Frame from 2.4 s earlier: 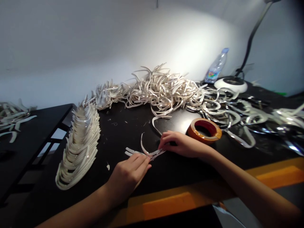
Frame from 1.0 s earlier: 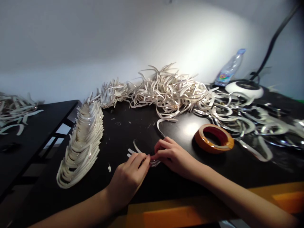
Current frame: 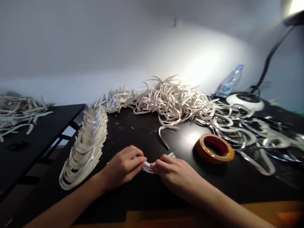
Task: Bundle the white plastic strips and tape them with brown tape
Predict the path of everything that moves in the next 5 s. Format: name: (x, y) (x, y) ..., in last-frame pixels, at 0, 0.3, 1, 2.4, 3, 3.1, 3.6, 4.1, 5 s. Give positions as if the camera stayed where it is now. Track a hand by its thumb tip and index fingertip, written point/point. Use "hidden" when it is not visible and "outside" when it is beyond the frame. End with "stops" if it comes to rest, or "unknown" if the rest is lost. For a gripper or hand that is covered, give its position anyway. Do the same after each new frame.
brown tape roll: (215, 149) (215, 149) (215, 149) (160, 159) (159, 157) (160, 157) (164, 152) (175, 147) (168, 146)
small bundle of white plastic strips: (149, 167) (151, 169) (146, 166) (133, 169) (131, 169) (131, 168) (149, 168) (159, 167) (159, 165)
left hand: (142, 162)/(147, 160) (143, 171)/(152, 165) (149, 184)/(158, 177) (155, 197)/(160, 177) (158, 199)/(161, 175) (158, 201)/(160, 175) (159, 198)/(161, 173) (161, 200)/(161, 175) (152, 181)/(161, 172)
right hand: (158, 172)/(154, 169) (156, 174)/(154, 171) (156, 173)/(151, 173) (167, 161)/(157, 147) (162, 159)/(159, 151) (165, 158)/(159, 149) (170, 155)/(163, 139) (178, 147)/(174, 137) (173, 146)/(169, 139)

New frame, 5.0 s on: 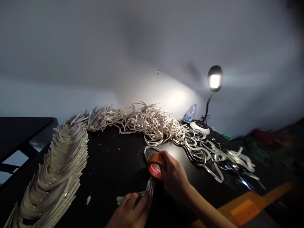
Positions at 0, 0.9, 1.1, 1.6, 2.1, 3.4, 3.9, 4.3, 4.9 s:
brown tape roll: (157, 166) (157, 163) (165, 166) (154, 178) stops
small bundle of white plastic strips: (149, 188) (149, 187) (151, 188) (145, 196) (144, 198) (140, 199) (143, 196) (145, 196) (147, 198)
left hand: (142, 209)/(151, 195) (156, 227)/(152, 197) outside/(152, 198) (139, 214)/(148, 202) (136, 201)/(144, 196) (144, 187)/(141, 183) (145, 197)/(144, 192) (142, 195)/(140, 193) (139, 201)/(149, 202)
right hand: (162, 166)/(158, 159) (162, 160)/(158, 154) (168, 161)/(165, 155) (156, 174)/(158, 171) (156, 173)/(158, 171) (157, 174)/(158, 166) stops

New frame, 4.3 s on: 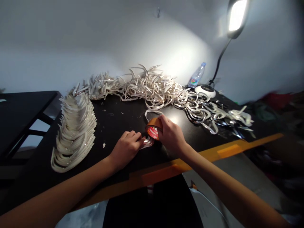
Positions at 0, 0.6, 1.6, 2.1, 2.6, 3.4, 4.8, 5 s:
brown tape roll: (154, 129) (154, 129) (155, 127) (155, 128) (155, 126) (149, 130) (151, 127) (162, 119)
small bundle of white plastic strips: (147, 143) (148, 144) (150, 142) (150, 139) (148, 141) (145, 142) (145, 139) (148, 136)
left hand: (144, 142)/(143, 142) (142, 146)/(150, 146) (141, 152)/(150, 144) (148, 150)/(153, 142) (145, 152)/(147, 145) (148, 157)/(148, 146) (148, 161)/(147, 147) (149, 163)/(147, 148)
right hand: (158, 127)/(158, 122) (156, 128)/(157, 124) (156, 126)/(156, 122) (158, 128)/(158, 123) (157, 125)/(157, 121) (153, 128)/(154, 123) (154, 125)/(154, 120) (162, 120)/(161, 114)

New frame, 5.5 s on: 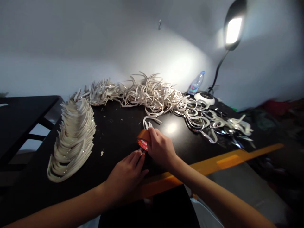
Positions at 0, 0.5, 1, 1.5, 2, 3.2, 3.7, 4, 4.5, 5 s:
brown tape roll: (144, 140) (181, 128) (183, 126) stops
small bundle of white plastic strips: (143, 151) (151, 143) (157, 129) (147, 150) (139, 150) (82, 196) (41, 193) hidden hidden hidden
nested stack of white strip bundles: (74, 139) (74, 139) (74, 139) (74, 139) (74, 139) (74, 139) (74, 139) (80, 132) (80, 125) (82, 120)
left hand: (146, 168)/(145, 155) (145, 157)/(147, 152) (161, 137)/(158, 137) (147, 155)/(150, 150) (141, 155)/(142, 146) (74, 210)/(81, 194) (41, 198)/(43, 175) (82, 167)/(79, 149) (94, 146)/(86, 133) (94, 141)/(85, 126)
right hand: (146, 140)/(147, 135) (184, 122)/(183, 120) (167, 119)/(162, 120) (149, 144)/(146, 145) (143, 154)/(133, 142) (153, 129)/(150, 124) stops

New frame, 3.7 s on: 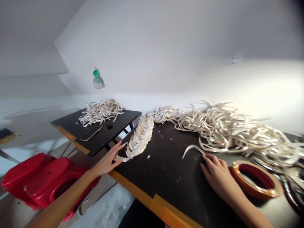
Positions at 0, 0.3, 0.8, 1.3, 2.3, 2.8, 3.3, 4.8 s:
small bundle of white plastic strips: hidden hidden hidden hidden (199, 160) (199, 150) (196, 148) (194, 151)
nested stack of white strip bundles: (141, 136) (143, 136) (144, 131) (147, 129) (147, 126) (144, 135) stops
left hand: (119, 160)/(123, 150) (136, 158)/(139, 146) (146, 148)/(145, 138) (147, 145)/(146, 134) (151, 141)/(147, 131) (196, 146)/(200, 142) (185, 149)/(184, 149) (193, 157)/(194, 156)
right hand: (202, 164)/(200, 157) (202, 163)/(200, 156) (201, 164)/(200, 156) (202, 164)/(199, 156) (209, 160)/(202, 156) (208, 154)/(203, 154) (214, 152)/(211, 156) (193, 161)/(195, 163)

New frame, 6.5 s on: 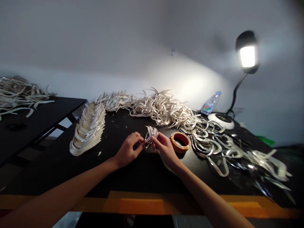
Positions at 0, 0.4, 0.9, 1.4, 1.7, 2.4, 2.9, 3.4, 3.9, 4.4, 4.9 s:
brown tape roll: (180, 142) (180, 142) (180, 142) (180, 142) (180, 142) (180, 142) (180, 142) (157, 145) (142, 152) (138, 157) (137, 157)
small bundle of white plastic strips: (151, 136) (148, 140) (146, 143) (144, 154) (143, 155) (140, 156) (140, 155) (141, 155) (138, 166) stops
left hand: (145, 143)/(146, 144) (147, 145)/(148, 151) (149, 147)/(148, 153) (146, 155)/(141, 155) (144, 157)/(144, 144) (140, 160)/(145, 147) (139, 159)/(146, 150) (137, 153)/(144, 146) (133, 151)/(144, 149) (135, 152)/(144, 146) (134, 151)/(143, 147)
right hand: (151, 137)/(152, 141) (150, 139)/(150, 143) (148, 140)/(150, 144) (143, 150)/(148, 153) (145, 153)/(153, 155) (142, 155)/(146, 133) (179, 131)/(182, 129) (161, 144)/(160, 132) (140, 151)/(139, 146) (137, 158)/(137, 152) (132, 157)/(139, 148)

